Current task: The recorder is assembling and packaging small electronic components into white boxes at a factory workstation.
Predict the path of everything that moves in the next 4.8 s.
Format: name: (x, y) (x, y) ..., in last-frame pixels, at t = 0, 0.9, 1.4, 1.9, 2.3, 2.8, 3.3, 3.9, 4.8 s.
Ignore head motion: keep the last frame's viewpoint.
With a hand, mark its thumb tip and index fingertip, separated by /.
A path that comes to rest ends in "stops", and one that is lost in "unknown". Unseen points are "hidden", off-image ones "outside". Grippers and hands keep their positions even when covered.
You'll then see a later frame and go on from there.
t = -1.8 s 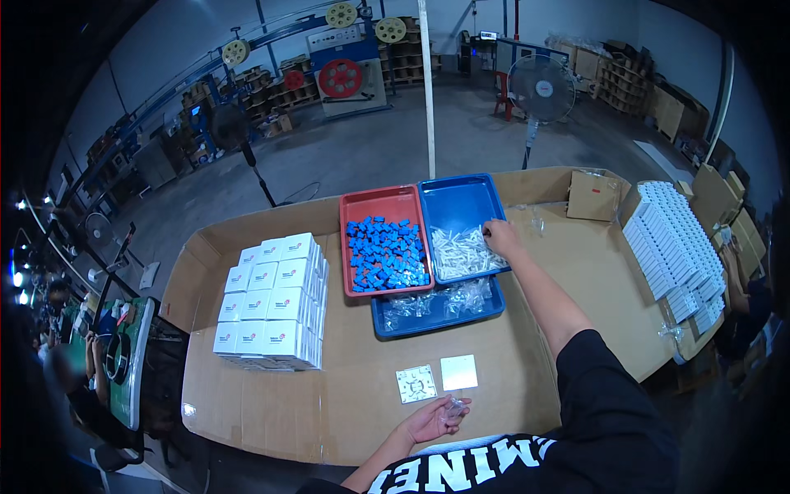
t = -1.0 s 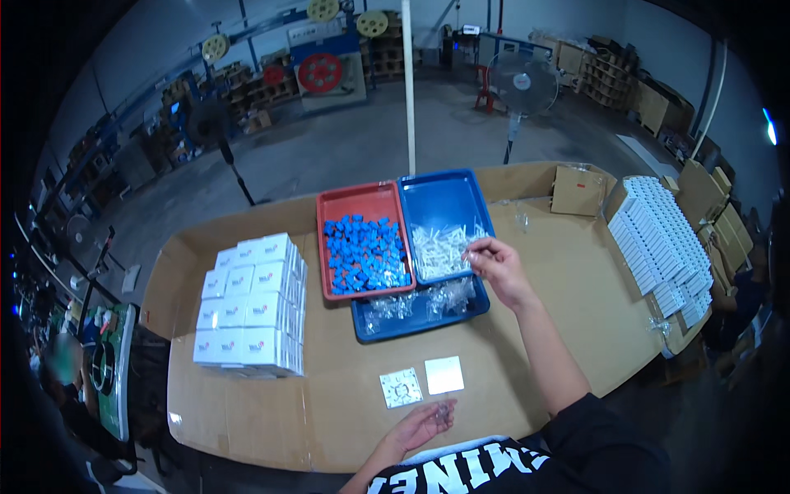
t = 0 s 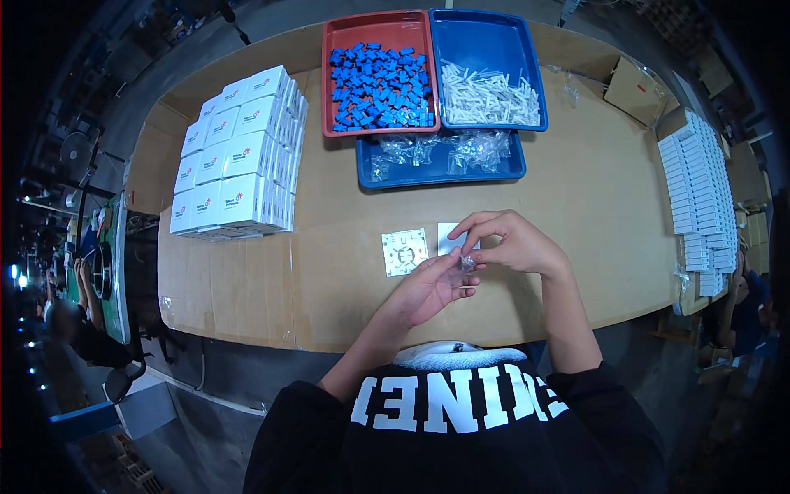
small clear plastic bag: (460, 269) (464, 283) (445, 282) (436, 281) (430, 270) (443, 268) (446, 276) (447, 277) (439, 278)
white plastic wall plug: hidden hidden hidden (504, 80) (500, 96) (457, 247) (447, 263) (442, 280) (434, 286)
left hand: (449, 249)/(473, 257) (458, 256)/(477, 256) (436, 265)/(463, 271) (428, 265)/(455, 270) (413, 256)/(442, 255) (430, 249)/(458, 254) (435, 255)/(459, 260) (436, 254)/(457, 254) (428, 257)/(458, 264)
right hand: (473, 260)/(467, 256) (455, 265)/(453, 279) (512, 108)/(509, 106) (504, 81)/(502, 76) (506, 98)/(506, 93) (468, 242)/(466, 236) (454, 260)/(447, 254) (446, 258)/(436, 266) (471, 191)/(465, 194)

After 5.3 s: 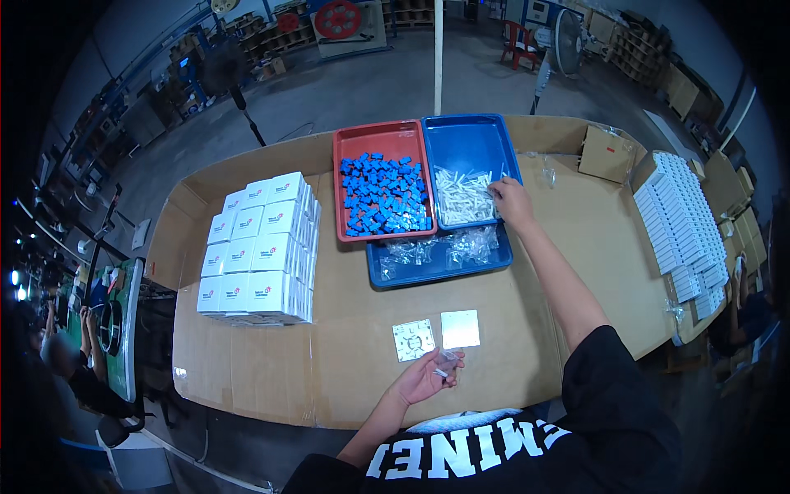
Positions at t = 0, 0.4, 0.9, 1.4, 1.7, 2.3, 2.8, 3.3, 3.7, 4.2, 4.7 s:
white plastic wall plug: hidden hidden (489, 183) (493, 233) (459, 335) (456, 346) hidden hidden hidden hidden hidden
left hand: (435, 349)/(462, 356) (435, 349)/(463, 357) (435, 347)/(461, 353) (437, 350)/(463, 352) (438, 348)/(463, 352) (442, 348)/(463, 350) (444, 352)/(460, 358) (445, 352)/(461, 357) (450, 354)/(466, 352) (449, 356)/(466, 353) (443, 349)/(466, 353)
right hand: (495, 192)/(493, 188) (493, 194)/(493, 192) (488, 188)/(487, 184) (493, 234)/(488, 232) (465, 335)/(463, 332) (463, 347)/(461, 344) (459, 360)/(453, 363) (452, 363)/(453, 369) (449, 361)/(447, 365) (448, 356)/(450, 367) (487, 205)/(484, 198)

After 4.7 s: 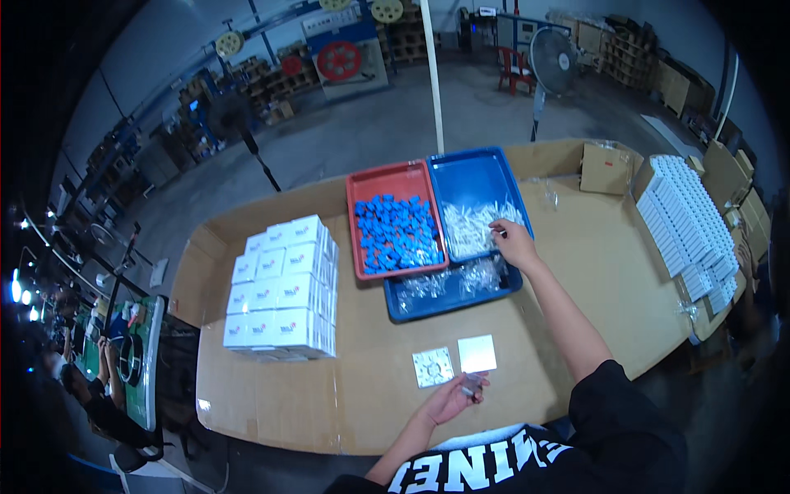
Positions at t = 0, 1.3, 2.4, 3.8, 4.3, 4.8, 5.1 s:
small clear plastic bag: (470, 385) (474, 387) (476, 381) (467, 386) (460, 381) (458, 380) (443, 358)
white plastic wall plug: (494, 230) (480, 277) (477, 368) hidden hidden hidden hidden
small metal screw: hidden hidden hidden hidden hidden (510, 232) (500, 271)
left hand: (462, 373)/(485, 375) (464, 377)/(485, 378) (465, 368)/(484, 371) (463, 368)/(480, 366) (468, 380)/(473, 366) (461, 376)/(471, 371) (444, 354)/(456, 350)
right hand: (494, 233)/(491, 227) (485, 282)/(480, 273) (483, 369)/(479, 365) (467, 367)/(467, 377) (501, 242)/(502, 235) (511, 236)/(510, 228) (503, 276)/(498, 271)

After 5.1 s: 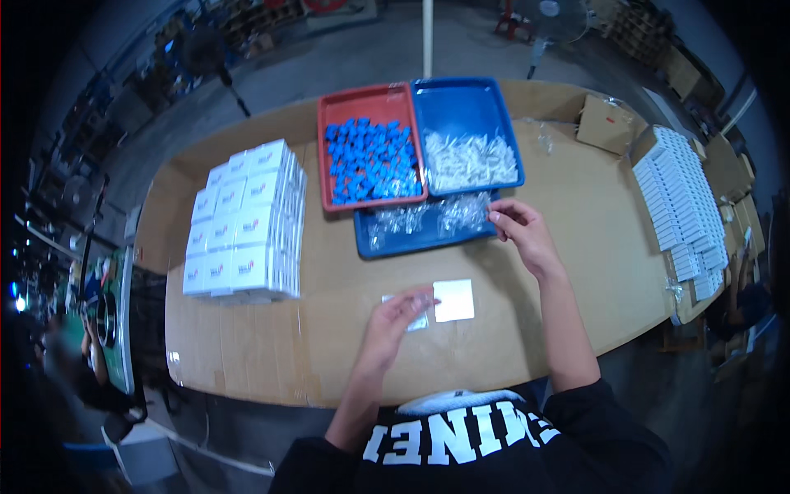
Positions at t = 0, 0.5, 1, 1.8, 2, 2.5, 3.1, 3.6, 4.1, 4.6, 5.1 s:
small clear plastic bag: (418, 304) (423, 312) (432, 316) (434, 314) (437, 314) (423, 311) stops
small metal screw: (489, 211) (448, 283) (441, 304) hidden hidden hidden hidden hidden hidden hidden hidden
left hand: (419, 300)/(433, 296) (406, 296)/(431, 294) (419, 302)/(440, 303) (428, 310)/(445, 312) (430, 312)/(448, 315) (431, 310)/(436, 306) (413, 304)/(416, 300) (421, 307)/(423, 300) stops
right hand: (493, 217)/(487, 211) (463, 288)/(460, 284) (449, 304)/(444, 301) (445, 311)/(445, 307) (444, 310)/(448, 305) (441, 305)/(447, 295) (439, 308)/(437, 297) (443, 303)/(443, 298) (443, 301)/(442, 298) (443, 302)/(443, 299) (439, 308)/(439, 301)

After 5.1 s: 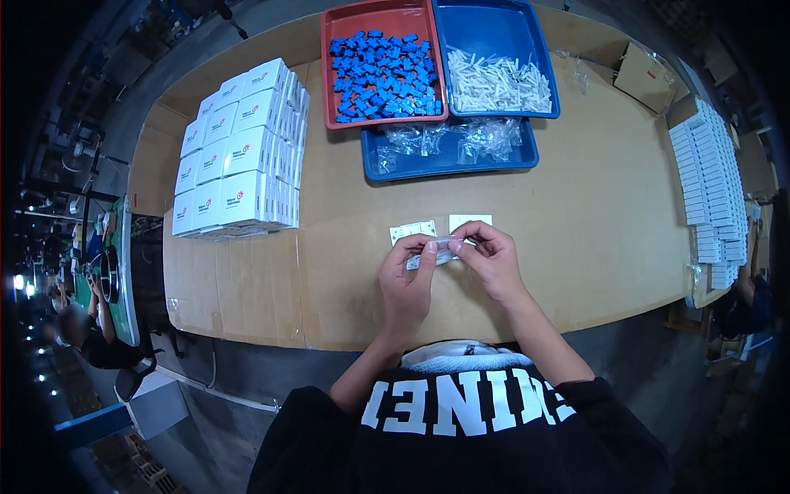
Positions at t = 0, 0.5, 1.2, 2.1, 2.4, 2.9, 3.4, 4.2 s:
small clear plastic bag: (438, 252) (440, 255) (440, 256) (439, 256) (434, 250) (453, 247) (441, 244) (443, 243)
left hand: (430, 246)/(431, 242) (439, 251)/(439, 246) (441, 252)/(442, 247) (423, 250)/(434, 250) (415, 242)/(430, 238) (432, 247)/(436, 242) (427, 245)/(430, 242) (434, 251)/(428, 243)

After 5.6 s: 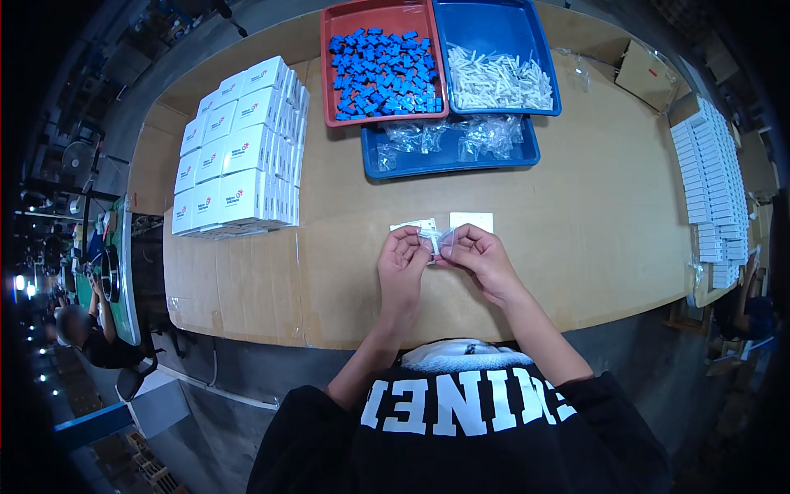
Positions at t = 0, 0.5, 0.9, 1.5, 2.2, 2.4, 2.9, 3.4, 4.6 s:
right hand: (446, 250)/(447, 242) (448, 248)/(447, 236) (454, 238)/(449, 232) (456, 236)/(457, 230) (458, 236)/(456, 233) (454, 242)/(452, 238) (454, 245)/(453, 238) (455, 239)/(449, 232) (446, 250)/(445, 246)

